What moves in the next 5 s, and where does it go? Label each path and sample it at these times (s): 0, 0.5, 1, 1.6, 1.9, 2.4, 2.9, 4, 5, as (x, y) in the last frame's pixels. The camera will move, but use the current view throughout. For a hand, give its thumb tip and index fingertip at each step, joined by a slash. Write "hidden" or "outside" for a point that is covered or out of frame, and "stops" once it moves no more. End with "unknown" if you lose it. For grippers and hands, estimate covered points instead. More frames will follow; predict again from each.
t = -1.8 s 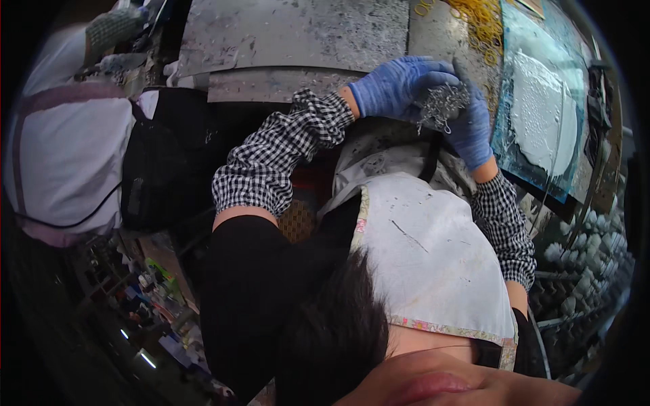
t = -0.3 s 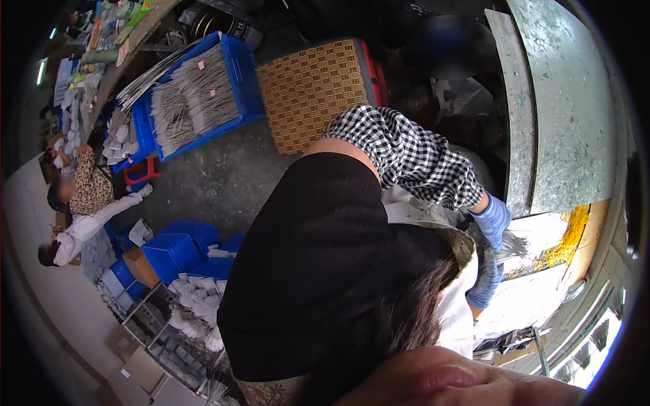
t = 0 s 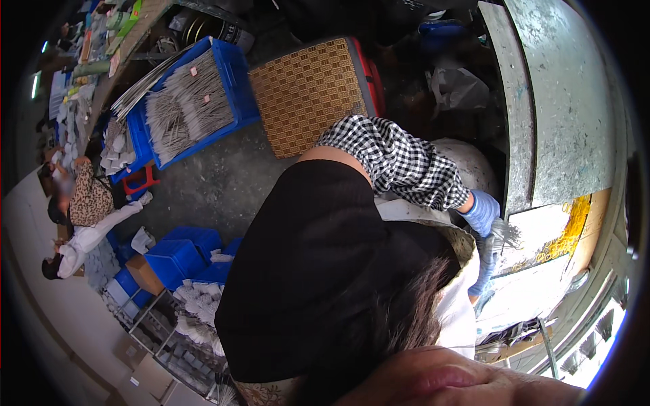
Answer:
bundle of thin wire brushes: (505, 235) (498, 222) (488, 239) (512, 242) (530, 249) (536, 247) (539, 248) (527, 256) (526, 250)
left hand: (486, 239)/(486, 229) (486, 229)/(489, 225) (447, 258)/(472, 237) (506, 257)/(513, 252) (523, 262)/(534, 259) (529, 255)/(535, 246) (530, 254)/(533, 244) (516, 281)/(531, 272) (511, 276)/(547, 268)
right hand: (499, 257)/(500, 250) (494, 245)/(490, 235) (478, 241)/(482, 230) (488, 257)/(495, 253) (518, 256)/(520, 252) (573, 302)/(578, 304) (556, 243)/(583, 214) (490, 243)/(508, 228) (495, 233)/(514, 228)

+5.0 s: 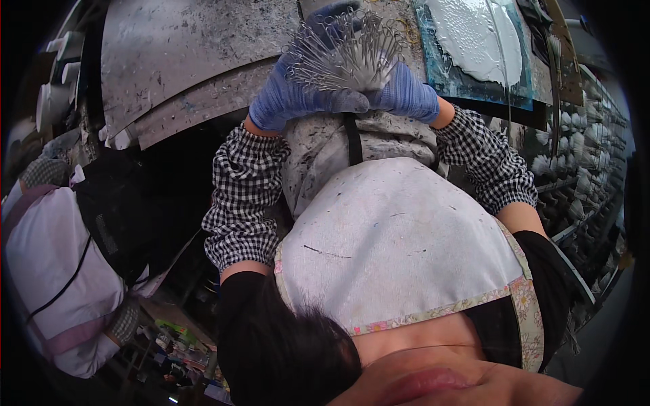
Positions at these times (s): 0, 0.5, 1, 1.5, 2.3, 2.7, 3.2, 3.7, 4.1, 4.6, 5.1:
bundle of thin wire brushes: (347, 59) (339, 35) hidden hidden (314, 27) (319, 36) (361, 53) hidden hidden hidden hidden
yellow rubber band: hidden hidden hidden hidden (357, 8) (365, 38) (365, 14) hidden hidden hidden hidden
left hand: (369, 102)/(353, 23) (357, 43)/(350, 30) (348, 65)/(333, 38) (389, 71)/(377, 39) (354, 34)/(347, 30) (353, 45)/(346, 36) (378, 67)/(368, 49) (360, 46)/(345, 13) (408, 5)/outside (368, 17)/(359, 4) (525, 43)/(509, 23)
right hand: (346, 97)/(329, 77) (365, 19)/outside (251, 96)/(209, 68) (298, 64)/(279, 44) (369, 15)/(369, 6) (386, 48)/(364, 37) (356, 6)/(352, 2) (314, 57)/(300, 26) (323, 41)/(314, 9) (343, 17)/(314, 1) (458, 22)/(458, 0)

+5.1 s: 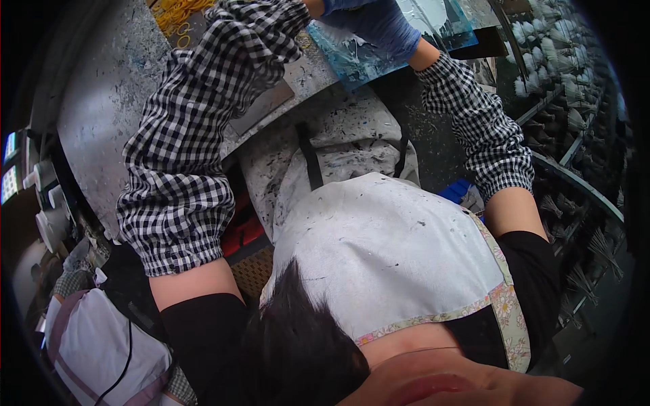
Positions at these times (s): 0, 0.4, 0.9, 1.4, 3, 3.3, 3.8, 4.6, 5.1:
bundle of thin wire brushes: hidden hidden hidden hidden (246, 84) (250, 92) (245, 96) (263, 118) (253, 96)
yellow rubber band: hidden hidden hidden hidden hidden hidden hidden (251, 80) (236, 69)
left hand: outside outside outside outside (265, 95)/(255, 73) (275, 103)/(253, 84) (281, 110)/(255, 92) (251, 93)/(277, 82) (266, 73)/(260, 50)
right hand: outside outside outside outside (304, 170)/(285, 158) (305, 161)/(287, 153) (294, 133)/(287, 100) (311, 85)/(278, 48) (290, 97)/(282, 83)

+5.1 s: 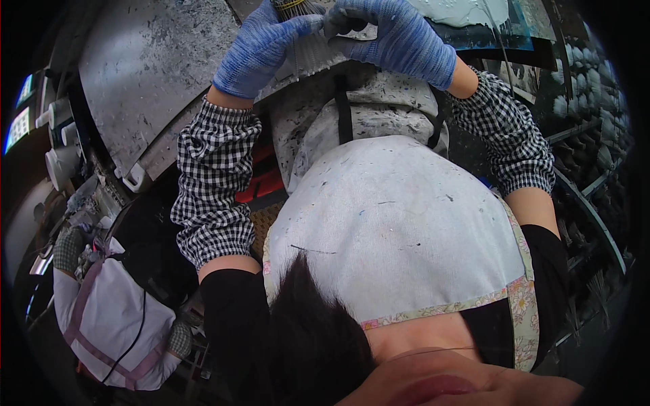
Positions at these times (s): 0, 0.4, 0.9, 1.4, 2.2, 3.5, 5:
bundle of thin wire brushes: (305, 36) (328, 19) hidden hidden (278, 29) (344, 4) outside
yellow rubber band: (291, 5) hidden hidden hidden hidden outside hidden
left hand: (325, 14)/outside outside outside outside (255, 27)/(276, 14) outside outside
right hand: (346, 43)/(342, 27) (355, 9)/outside outside outside (412, 1)/outside (387, 13)/(381, 0) (471, 23)/(472, 5)

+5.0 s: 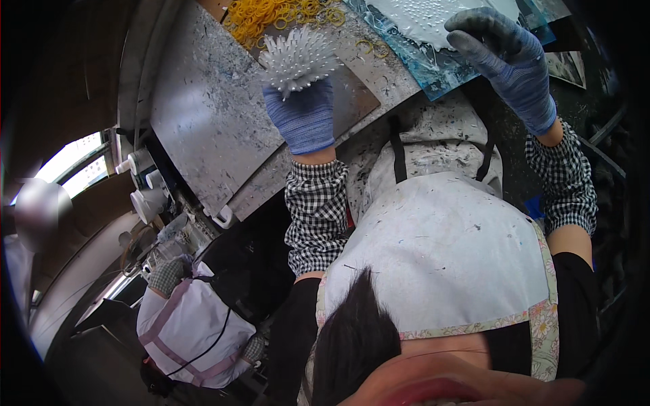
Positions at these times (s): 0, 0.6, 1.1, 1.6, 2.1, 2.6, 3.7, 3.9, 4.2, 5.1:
bundle of thin wire brushes: (299, 60) (269, 97) (350, 100) (107, 109) (102, 101) (114, 94) (114, 86) (114, 81) (117, 78) (120, 75)
left hand: (269, 74)/(279, 71) (252, 115)/(259, 108) (326, 98)/(345, 77) (123, 87)/(120, 89) (118, 75)/(117, 85) (129, 71)/(130, 80) (131, 60)/(125, 68) (135, 58)/(124, 68) (136, 54)/(129, 62) (141, 71)/(140, 73)
right hand: (457, 49)/(451, 28) (396, 105)/(392, 94) (380, 62)/(379, 54) (113, 39)/(109, 39) (126, 42)/(129, 39) (136, 41)/(142, 37) (141, 22)/(144, 22) (146, 20)/(149, 18) (145, 21)/(150, 19) (130, 43)/(130, 42)

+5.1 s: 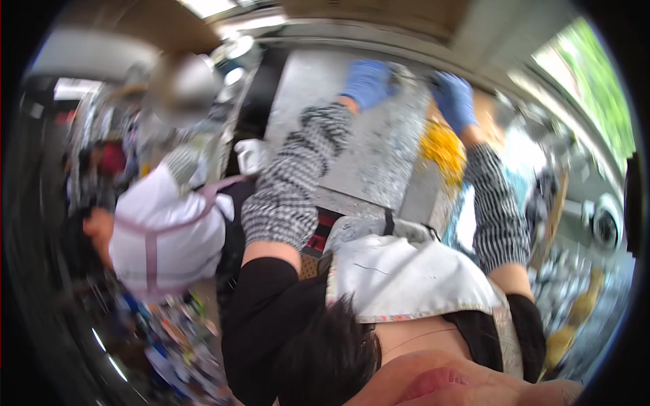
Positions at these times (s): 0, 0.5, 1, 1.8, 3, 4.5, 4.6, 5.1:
bundle of thin wire brushes: (400, 76) (456, 90) (466, 89) (466, 89) (466, 89) (462, 92) (466, 92) (462, 81)
left hand: (399, 90)/(388, 75) (458, 94)/(449, 72) (433, 91)/(429, 61) (344, 224)/(342, 220) (391, 162)/(390, 155) (441, 79)/(435, 87) (443, 79)/(437, 88) (441, 64)/(432, 69)
right hand: (430, 85)/(428, 80) (435, 231)/(441, 223) (460, 267)/(465, 264) (577, 246)/(573, 252) (529, 152)/(520, 156) (525, 108)/(512, 121) (530, 116)/(515, 128) (509, 178)/(496, 184)

